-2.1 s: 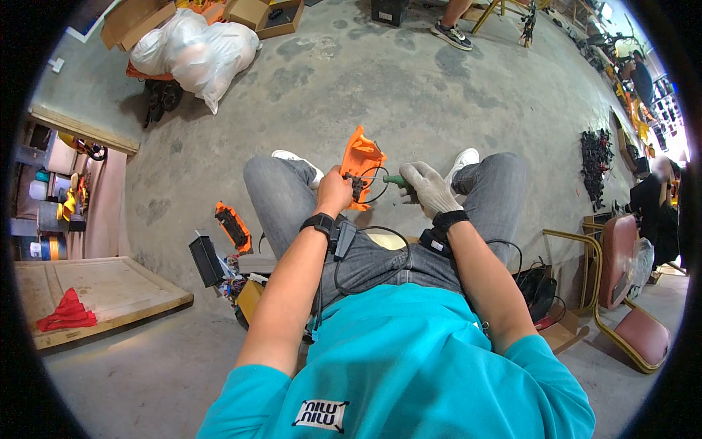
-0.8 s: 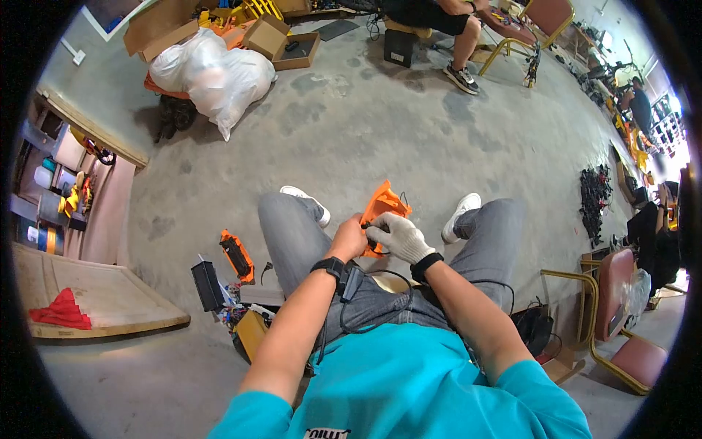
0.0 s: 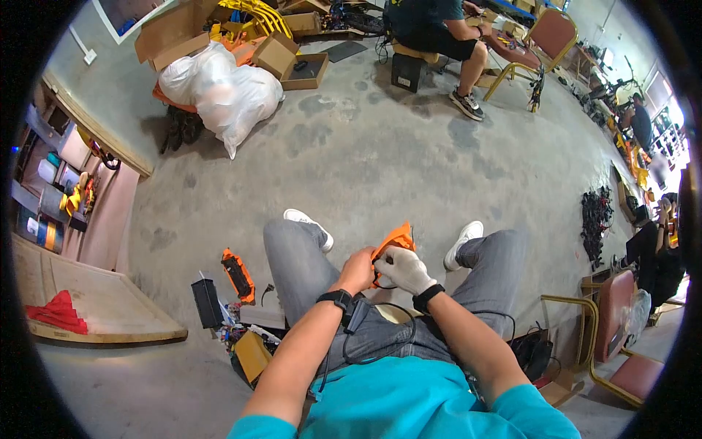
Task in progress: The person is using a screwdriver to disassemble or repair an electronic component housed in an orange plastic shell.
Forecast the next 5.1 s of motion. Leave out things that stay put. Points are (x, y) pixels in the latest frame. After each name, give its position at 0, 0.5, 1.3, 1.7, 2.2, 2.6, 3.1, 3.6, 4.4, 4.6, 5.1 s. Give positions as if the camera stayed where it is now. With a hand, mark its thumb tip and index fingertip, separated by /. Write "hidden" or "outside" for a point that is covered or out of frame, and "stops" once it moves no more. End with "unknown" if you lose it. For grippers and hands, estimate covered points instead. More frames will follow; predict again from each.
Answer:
orange plastic shell with black wired module: (394, 244) (381, 246) (368, 237) (373, 230) (380, 223) (406, 218) (396, 257) (388, 252) (383, 249) (375, 247) (365, 244)
green-handled screwdriver: hidden hidden hidden (427, 269) (420, 276) (434, 266) (437, 266) (435, 258) (432, 271) (431, 275) (428, 284)
left hand: (371, 264)/(375, 250) (366, 256)/(367, 247) (357, 245)/(352, 238) (361, 242)/(357, 233) (372, 241)/(371, 227) (371, 240)/(375, 231) (382, 248)/(370, 237) (378, 247)/(375, 240) (368, 250)/(369, 240) (362, 248)/(362, 237) (348, 246)/(349, 242)
right hand: (378, 261)/(384, 260) (393, 245)/(396, 244) (425, 254)/(426, 259) (418, 246)/(417, 253) (415, 239)/(411, 250) (436, 228)/(433, 228) (425, 242)/(423, 235) (429, 231)/(433, 227) (406, 257)/(414, 259) (407, 250)/(409, 250) (405, 256)/(405, 258)

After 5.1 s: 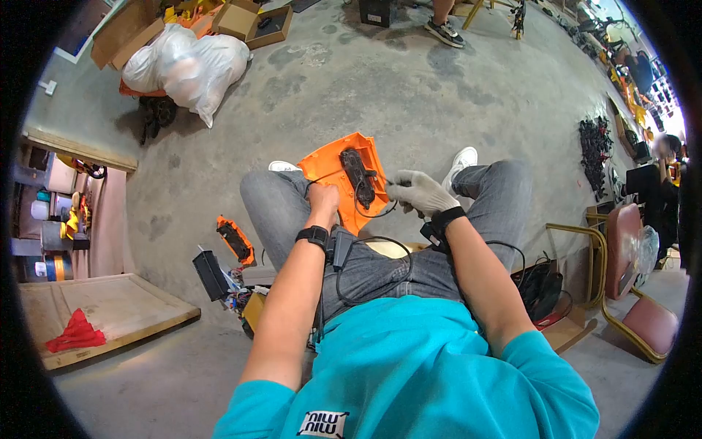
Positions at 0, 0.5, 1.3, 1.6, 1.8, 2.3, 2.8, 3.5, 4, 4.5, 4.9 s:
orange plastic shell with black wired module: (347, 179) (344, 177) (344, 173) (345, 174) (352, 175) (368, 169) (382, 178) (383, 189) (359, 166) (364, 181) (366, 192)
green-handled screwdriver: (419, 213) (420, 214) (424, 210) (425, 204) (422, 201) (423, 207) (430, 203) (440, 198) (437, 194) (433, 179) (411, 177)
left hand: (330, 185)/(331, 180) (328, 186)/(329, 179) (329, 179)/(327, 174) (332, 178)/(330, 174) (336, 181)/(336, 178) (348, 176)/(350, 172) (331, 166)/(329, 168) (360, 177)/(359, 174) (332, 163)/(335, 160) (341, 173)/(342, 168) (347, 180)/(348, 174)
right hand: (389, 185)/(390, 188) (393, 190)/(394, 197) (410, 185)/(408, 179) (408, 168)/(410, 165) (407, 165)/(412, 168) (404, 176)/(404, 171) (419, 175)/(418, 170) (424, 173)/(425, 166) (427, 160)/(431, 149) (448, 144)/(439, 152) (431, 146)/(420, 159)

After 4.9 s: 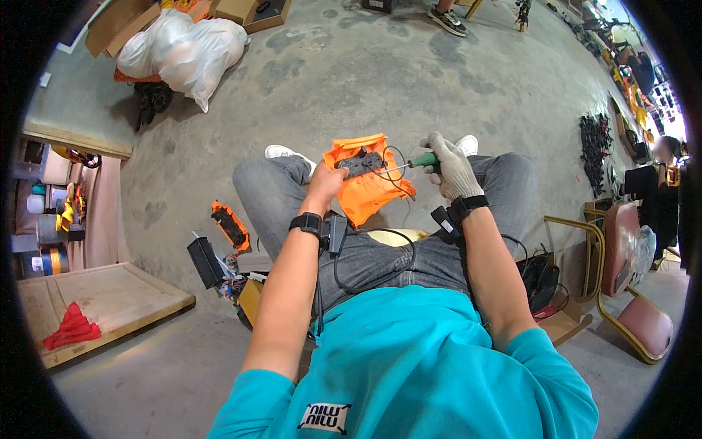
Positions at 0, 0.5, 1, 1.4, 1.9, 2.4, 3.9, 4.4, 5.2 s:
orange plastic shell with black wired module: (366, 178) (382, 178) (374, 188) stops
green-handled screwdriver: (414, 164) (408, 153) (407, 156) (400, 173) (398, 178) (396, 179) (398, 186) stops
left hand: (347, 165)/(348, 158) (359, 163)/(363, 147) (353, 171)/(349, 144) (350, 190)/(350, 158) (360, 187)/(355, 157) (364, 183)/(358, 156) (358, 186)/(352, 154) stops
right hand: (435, 132)/(423, 145) (428, 141)/(423, 140) (427, 148)/(420, 145) (414, 167)/(410, 163) (411, 171)/(410, 168) (410, 171)/(410, 168) (412, 170)/(413, 189) (407, 177)/(412, 185) (411, 166)/(410, 174)

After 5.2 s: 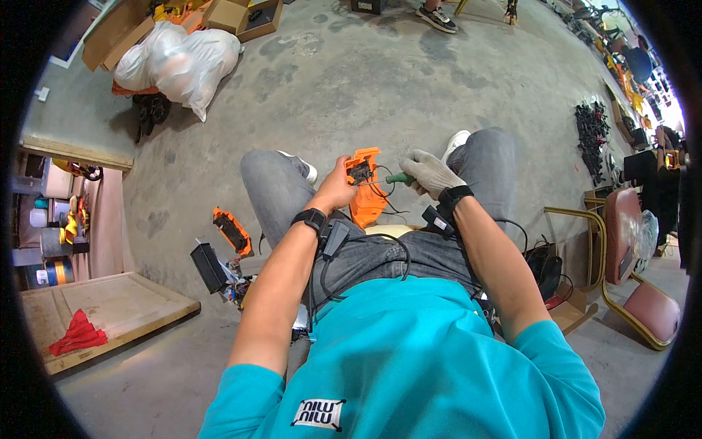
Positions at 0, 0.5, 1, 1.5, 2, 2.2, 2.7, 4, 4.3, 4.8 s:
left hand: (353, 185)/(346, 153) (357, 179)/(345, 152) (355, 183)/(348, 153) (356, 184)/(347, 155) (362, 184)/(352, 156) (365, 183)/(356, 155) (361, 186)/(360, 156) (353, 186)/(347, 156) stops

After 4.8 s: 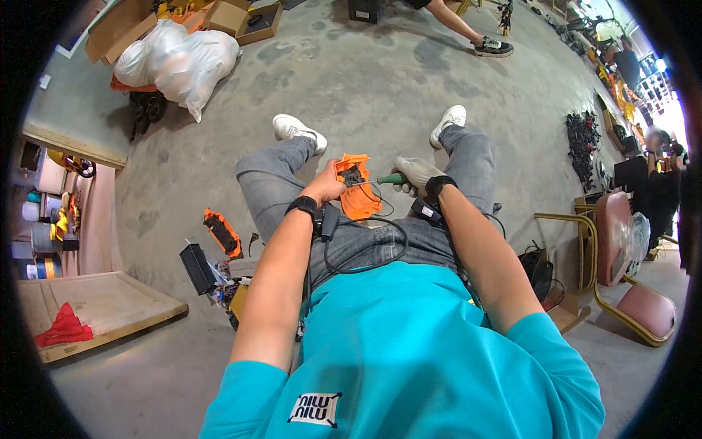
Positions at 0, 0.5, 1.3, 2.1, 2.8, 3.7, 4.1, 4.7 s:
right hand: (389, 171)/(390, 173) (387, 169)/(387, 172) (388, 163)/(386, 163) (389, 164)/(390, 172) (389, 166)/(389, 170) (388, 166)/(387, 170) (389, 164)/(384, 160) (388, 162)/(385, 163)

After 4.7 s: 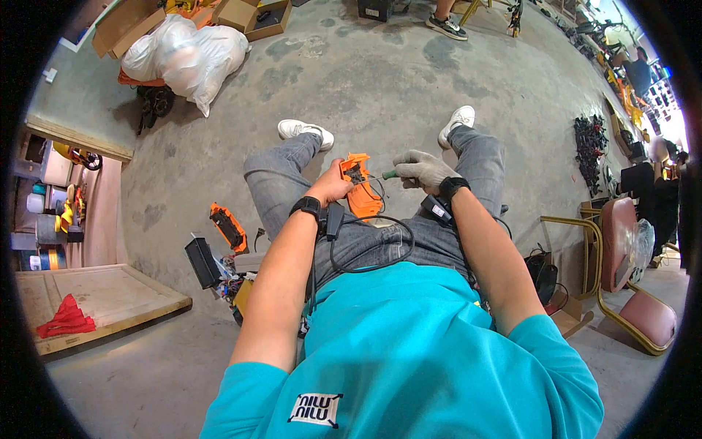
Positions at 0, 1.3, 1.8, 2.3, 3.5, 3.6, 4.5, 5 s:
right hand: (397, 161)/(394, 162) (397, 164)/(395, 168) (396, 164)/(394, 166) (395, 166)/(393, 164) (403, 164)/(399, 144) (405, 161)/(400, 146) (400, 165)/(396, 158) (399, 154)/(395, 171)

